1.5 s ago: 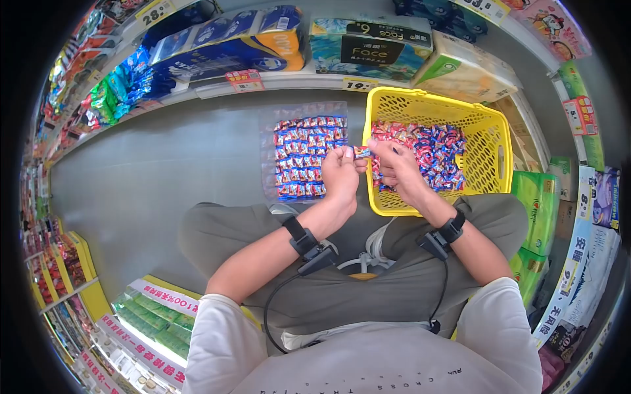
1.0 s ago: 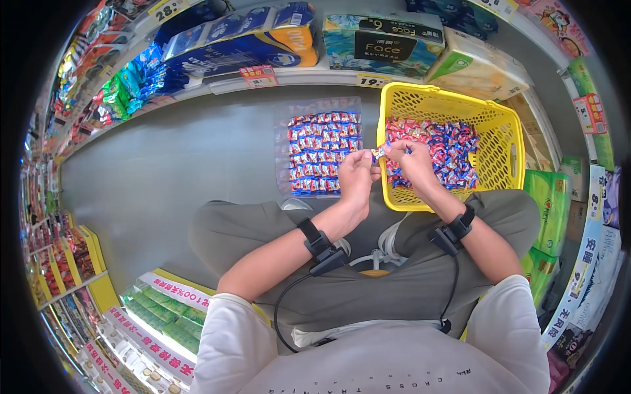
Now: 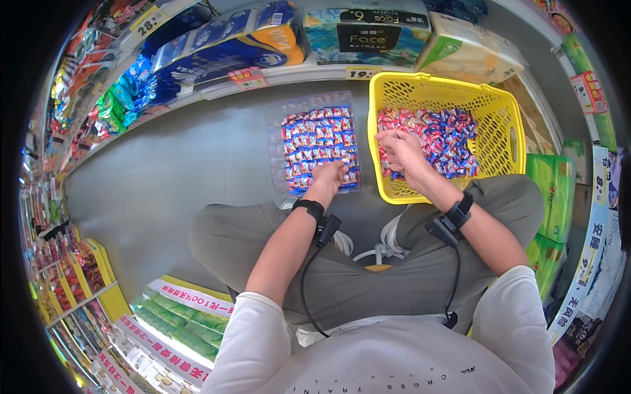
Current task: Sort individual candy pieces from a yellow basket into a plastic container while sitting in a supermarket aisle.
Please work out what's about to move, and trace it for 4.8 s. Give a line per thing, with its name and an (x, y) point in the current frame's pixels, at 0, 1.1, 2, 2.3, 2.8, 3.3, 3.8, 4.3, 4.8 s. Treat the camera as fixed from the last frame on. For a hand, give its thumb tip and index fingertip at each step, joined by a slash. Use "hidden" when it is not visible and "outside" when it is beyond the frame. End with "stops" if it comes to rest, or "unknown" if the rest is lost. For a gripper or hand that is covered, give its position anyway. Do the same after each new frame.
left hand: (341, 158)/(341, 161) (355, 136)/(357, 137) (361, 128)/(363, 126) (360, 131)/(363, 127) (369, 139)/(370, 138) (336, 154)/(334, 154) (340, 163)/(338, 165) (337, 158)/(333, 161) (340, 160)/(337, 159)

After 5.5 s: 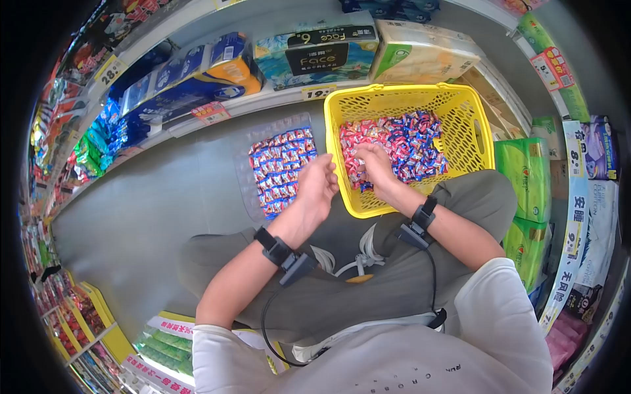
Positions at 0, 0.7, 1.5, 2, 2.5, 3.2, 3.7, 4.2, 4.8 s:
small handful of wrapped candies: hidden hidden (379, 145) (366, 153) (383, 157) (349, 167) (342, 168) (335, 153) hidden
blue wrapped candy: hidden hidden hidden hidden hidden (336, 153) (327, 158) (317, 156) hidden
left hand: (329, 155)/(330, 158) (338, 153)/(339, 156) (339, 153)/(340, 155) (353, 151)/(356, 151) (361, 159)/(365, 157) (337, 160)/(332, 151) (321, 161)/(319, 157) (309, 158)/(308, 158) (306, 167)/(307, 167)
right hand: (357, 150)/(356, 148) (386, 125)/(392, 118) (381, 134)/(390, 134) (356, 147)/(359, 138) (390, 134)/(382, 133) (346, 145)/(341, 149) (336, 155)/(334, 153) (323, 147)/(330, 155) (337, 147)/(338, 152)

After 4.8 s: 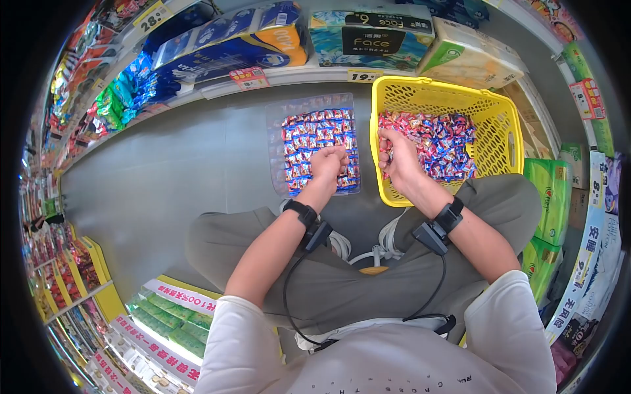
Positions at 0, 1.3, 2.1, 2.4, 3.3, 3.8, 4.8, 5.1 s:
small handful of wrapped candies: hidden (390, 152) (394, 147) (396, 147) (402, 145) hidden hidden hidden
blue wrapped candy: hidden (376, 137) (368, 144) (364, 137) (366, 135) (332, 150) hidden hidden
left hand: (344, 147)/(345, 147) (351, 130)/(353, 131) (363, 136)/(365, 138) (359, 135)/(358, 133) (355, 139)/(356, 140) (329, 149)/(328, 151) (357, 134)/(357, 138) (368, 145)/(370, 148)
right hand: (383, 130)/(383, 135) (385, 135)/(377, 134) (379, 141)/(373, 137) (376, 139)/(374, 141) (385, 133)/(383, 139) unknown

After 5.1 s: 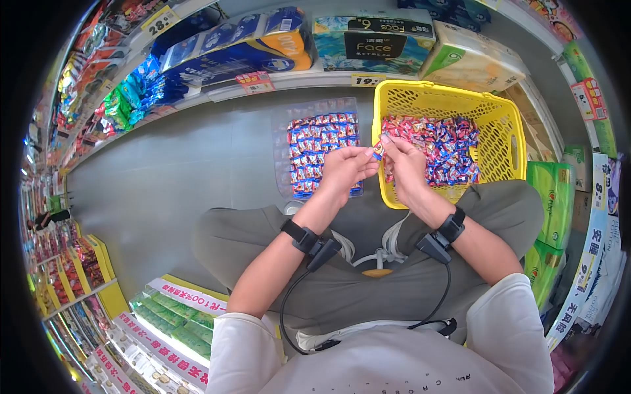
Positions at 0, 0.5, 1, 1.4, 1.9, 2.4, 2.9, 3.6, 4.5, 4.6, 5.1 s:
handful of wrapped candies: hidden hidden hidden hidden hidden hidden hidden hidden (441, 147) (441, 148) (424, 141)
left hand: (370, 148)/(372, 151) (327, 148)/(328, 146) (325, 156)/(325, 160) (323, 161)/(321, 164) (329, 160)/(321, 158) (331, 157)/(318, 157) (377, 139)/(379, 136) (390, 145)/(390, 141) (391, 138)/(391, 136) (392, 139)/(393, 136) (407, 144)/(409, 144)
right hand: (384, 137)/(380, 136) (394, 145)/(397, 138) (390, 148)/(390, 140) (388, 148)/(388, 141) (388, 149)/(388, 143) (389, 149)/(387, 145) (403, 144)/(400, 141) (445, 142)/(469, 142) (440, 134)/(440, 137) (440, 132)/(438, 136) (422, 122)/(422, 126)

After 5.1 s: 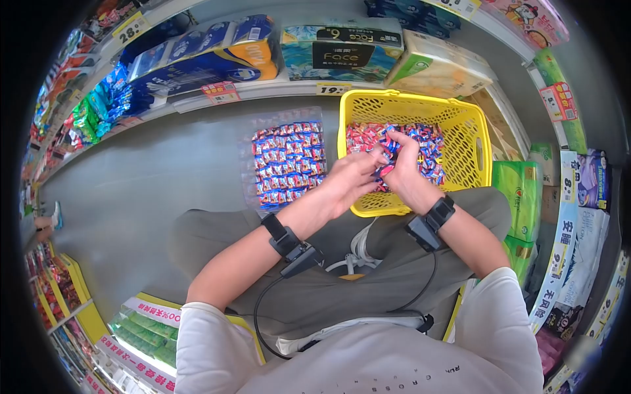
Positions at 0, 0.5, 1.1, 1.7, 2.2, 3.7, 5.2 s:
handful of wrapped candies: (389, 151) (386, 148) (356, 155) (367, 147) (360, 154) (354, 163) (359, 161)
pink wrapped candy: (385, 170) (360, 169) hidden hidden hidden hidden hidden
blue wrapped candy: hidden hidden hidden (346, 156) (338, 146) (332, 163) hidden
left hand: (373, 155)/(375, 154) (358, 158)/(363, 146) (340, 136)/(359, 138) (347, 161)/(341, 148) (337, 148)/(337, 138) (329, 145)/(327, 145) (281, 170)/(278, 174)
right hand: (387, 132)/(388, 135) (387, 129)/(388, 126) (343, 156)/(351, 141) (353, 141)/(358, 133) (351, 145)/(349, 148) (335, 151)/(339, 150) (350, 145)/(350, 148)

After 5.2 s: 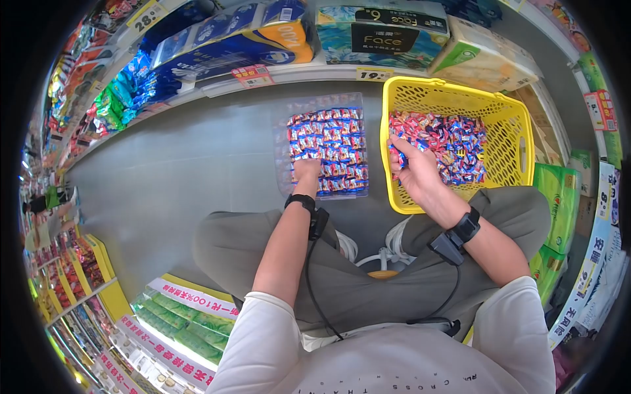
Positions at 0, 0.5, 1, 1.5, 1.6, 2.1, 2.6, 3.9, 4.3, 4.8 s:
handful of wrapped candies: (403, 155) (399, 159) (392, 166) (399, 160) (399, 161) (404, 154) (400, 160) (394, 165) (389, 172) (392, 172)
blue wrapped candy: hidden hidden (380, 147) (368, 146) (368, 144) (379, 144) (306, 147) hidden hidden hidden
left hand: (318, 157)/(314, 161) (320, 156)/(311, 159) (373, 142)/(376, 146) (356, 135)/(356, 137) (355, 136)/(354, 136) (374, 150)/(373, 153) (306, 145)/(308, 147) (323, 150)/(325, 151) (376, 146)/(380, 145) (375, 144)/(378, 144)
right hand: (395, 137)/(394, 140) (389, 140)/(389, 143) (381, 150)/(377, 146) (389, 143)/(384, 140) (386, 141)/(380, 144) (391, 139)/(389, 141) (390, 141)/(389, 144) (383, 148)/(381, 149) (373, 163)/(370, 161) (375, 159)/(372, 153)

